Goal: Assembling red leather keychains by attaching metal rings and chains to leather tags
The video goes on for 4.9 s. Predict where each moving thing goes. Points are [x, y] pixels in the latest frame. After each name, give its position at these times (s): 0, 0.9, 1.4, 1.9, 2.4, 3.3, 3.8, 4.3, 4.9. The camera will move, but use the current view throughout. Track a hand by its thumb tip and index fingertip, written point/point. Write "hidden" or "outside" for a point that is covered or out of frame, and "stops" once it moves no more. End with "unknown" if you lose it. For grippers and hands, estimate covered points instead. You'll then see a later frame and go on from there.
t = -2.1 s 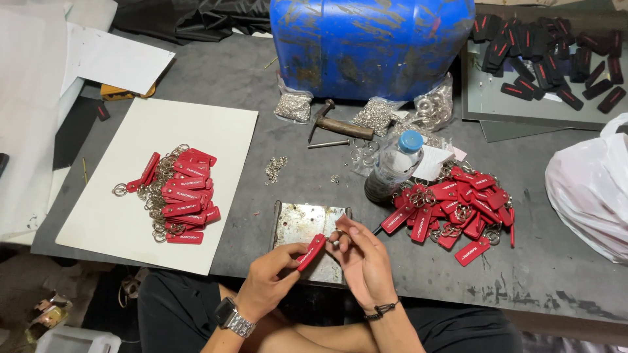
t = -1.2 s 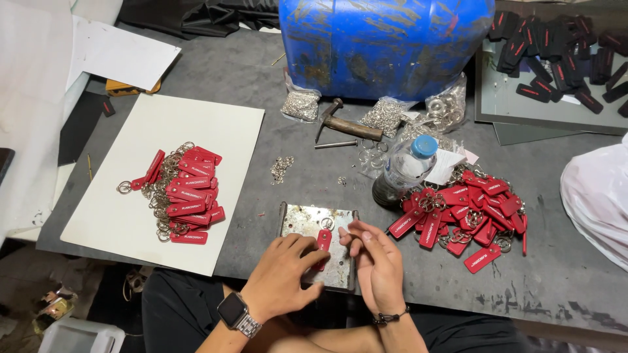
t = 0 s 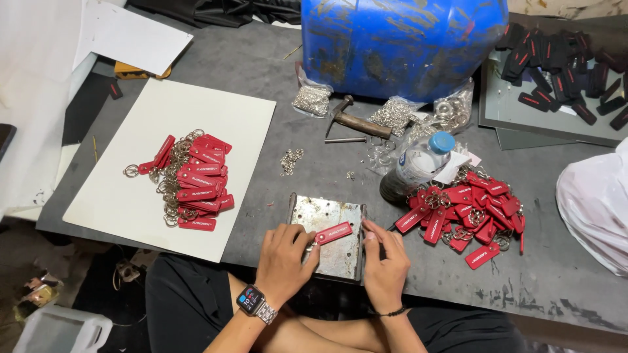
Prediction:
right hand: [369, 237]/[365, 224] [330, 245]/[325, 221] [335, 241]/[329, 219] [343, 244]/[340, 222] [328, 254]/[322, 233] [328, 243]/[317, 218] [335, 242]/[321, 217] [340, 240]/[333, 215] [339, 238]/[335, 212]

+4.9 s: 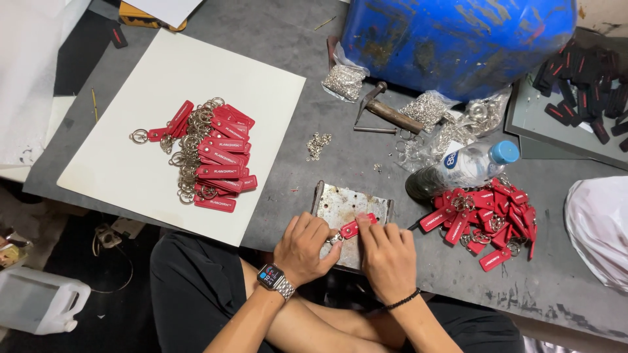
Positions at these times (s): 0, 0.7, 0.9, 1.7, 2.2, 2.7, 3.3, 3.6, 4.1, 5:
red leather keychain: [356, 227] [358, 225] [357, 227] [349, 230] [357, 227] [360, 235] [361, 239] [356, 239] [359, 230] [357, 234]
small pinkish-brown wiping pad: hidden hidden hidden hidden hidden [389, 209] [390, 240] [369, 227] hidden hidden
right hand: [363, 237]/[363, 210] [353, 248]/[352, 221] [359, 235]/[356, 214] [358, 221]/[351, 217] [357, 243]/[356, 223] [397, 225]/[395, 212] [397, 257]/[395, 246] [371, 242]/[370, 224] [347, 251]/[340, 235] [360, 250]/[356, 231]

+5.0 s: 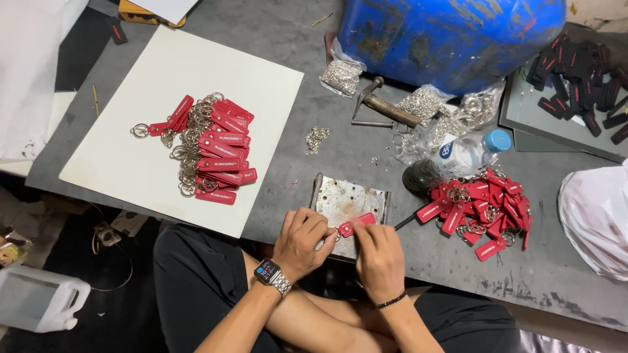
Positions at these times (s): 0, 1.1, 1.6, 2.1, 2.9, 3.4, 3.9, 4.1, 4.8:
red leather keychain: [356, 225] [356, 226] [355, 228] [356, 227] [357, 224] [353, 218] [346, 217] [348, 210] [349, 215]
small pinkish-brown wiping pad: hidden hidden [373, 213] [378, 235] [386, 273] [377, 215] [363, 206] hidden hidden
left hand: [333, 232]/[330, 234] [333, 234]/[328, 236] [333, 234]/[330, 236] [333, 233]/[328, 236] [340, 233]/[337, 225] [332, 232]/[331, 220] [329, 229]/[326, 221] stops
right hand: [359, 240]/[355, 222] [351, 238]/[348, 217] [374, 228]/[373, 211] [354, 246]/[352, 223] [390, 290]/[388, 274] [380, 229]/[378, 215] [364, 223]/[365, 202] [341, 223]/[338, 206] [346, 230]/[344, 211]

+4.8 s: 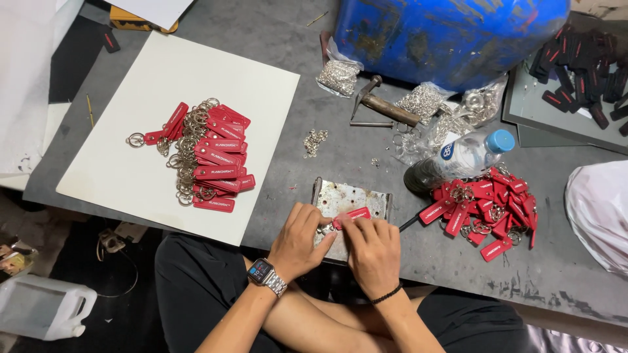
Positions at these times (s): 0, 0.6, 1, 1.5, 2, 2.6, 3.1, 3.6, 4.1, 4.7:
red leather keychain: [350, 218] [350, 219] [350, 220] [349, 227] [352, 256] [346, 279] [350, 282] [350, 282] [338, 268] [335, 262]
small pinkish-brown wiping pad: hidden hidden [370, 204] [398, 267] [400, 271] [363, 260] [378, 260] [371, 270] [375, 274] [372, 263]
left hand: [331, 232]/[326, 223] [330, 233]/[326, 223] [334, 233]/[327, 225] [330, 236]/[330, 227] [331, 272]/[334, 262] [332, 302]/[333, 285] [331, 303]/[330, 289] [335, 298]/[336, 288] [312, 280]/[323, 287] [319, 284]/[337, 291]
right hand: [347, 233]/[344, 214] [345, 231]/[346, 214] [376, 214]/[368, 206] [401, 283]/[399, 269] [402, 288]/[398, 271] [370, 277]/[362, 256] [385, 275]/[381, 259] [380, 287]/[369, 268] [381, 290]/[373, 271] [343, 322]/[339, 297]

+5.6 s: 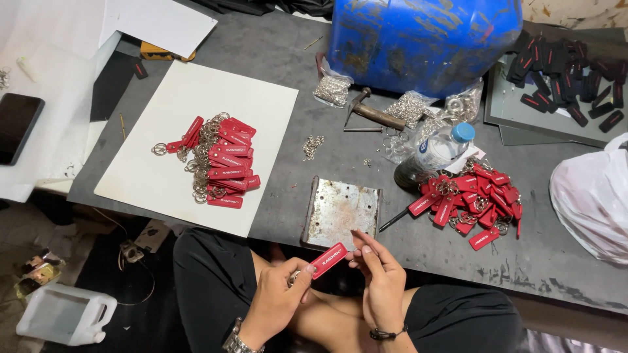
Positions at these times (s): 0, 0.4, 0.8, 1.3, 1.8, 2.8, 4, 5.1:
red leather keychain: [328, 260] [326, 261] [309, 247] [303, 240] [308, 242] [260, 215] hidden hidden
small pinkish-brown wiping pad: [357, 236] [339, 234] [331, 227] [305, 238] [338, 226] [281, 199] [329, 240] [378, 245]
left hand: [310, 271]/[315, 280] [306, 269]/[308, 280] [289, 253]/[294, 266] [288, 250]/[292, 264] [290, 253]/[297, 263] [241, 215]/[239, 210] [316, 238]/[325, 230] [381, 244]/[377, 248]
right hand: [367, 250]/[359, 234] [347, 246]/[340, 231] [338, 241]/[333, 227] [308, 260]/[302, 238] [342, 244]/[338, 226] [290, 210]/[283, 199] [342, 253]/[333, 236] [381, 262]/[370, 248]

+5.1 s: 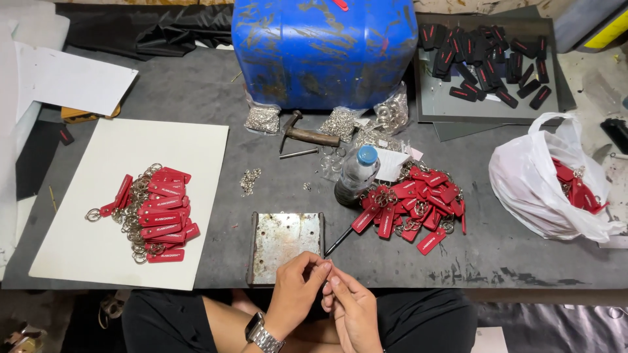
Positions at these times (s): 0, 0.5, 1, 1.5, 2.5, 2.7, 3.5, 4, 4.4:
small pinkish-brown wiping pad: [329, 267] [360, 239] [399, 228] [382, 232] [391, 247] [394, 254] [389, 261] [354, 262] [349, 267]
clear plastic bottle with blue cap: [356, 176] [356, 176] [362, 197] [328, 213] [349, 171] [355, 174] stops
red leather keychain: [365, 220] [365, 220] [365, 220] [365, 220] [365, 220] [365, 220] [344, 239] [292, 254] [297, 253]
left hand: [326, 268]/[325, 272] [340, 214]/[327, 179] [357, 222]/[363, 174] [320, 211]/[346, 193] [364, 191]/[344, 152] [368, 196]/[348, 156] [343, 247]/[344, 238] [292, 277]/[275, 251] [277, 245]/[288, 234]
right hand: [336, 282]/[326, 268] [368, 252]/[358, 237] [406, 242]/[396, 223] [381, 243]/[375, 226] [397, 259]/[388, 240] [399, 269]/[391, 252] [394, 276]/[385, 257] [361, 276]/[350, 257] [357, 281]/[347, 262]

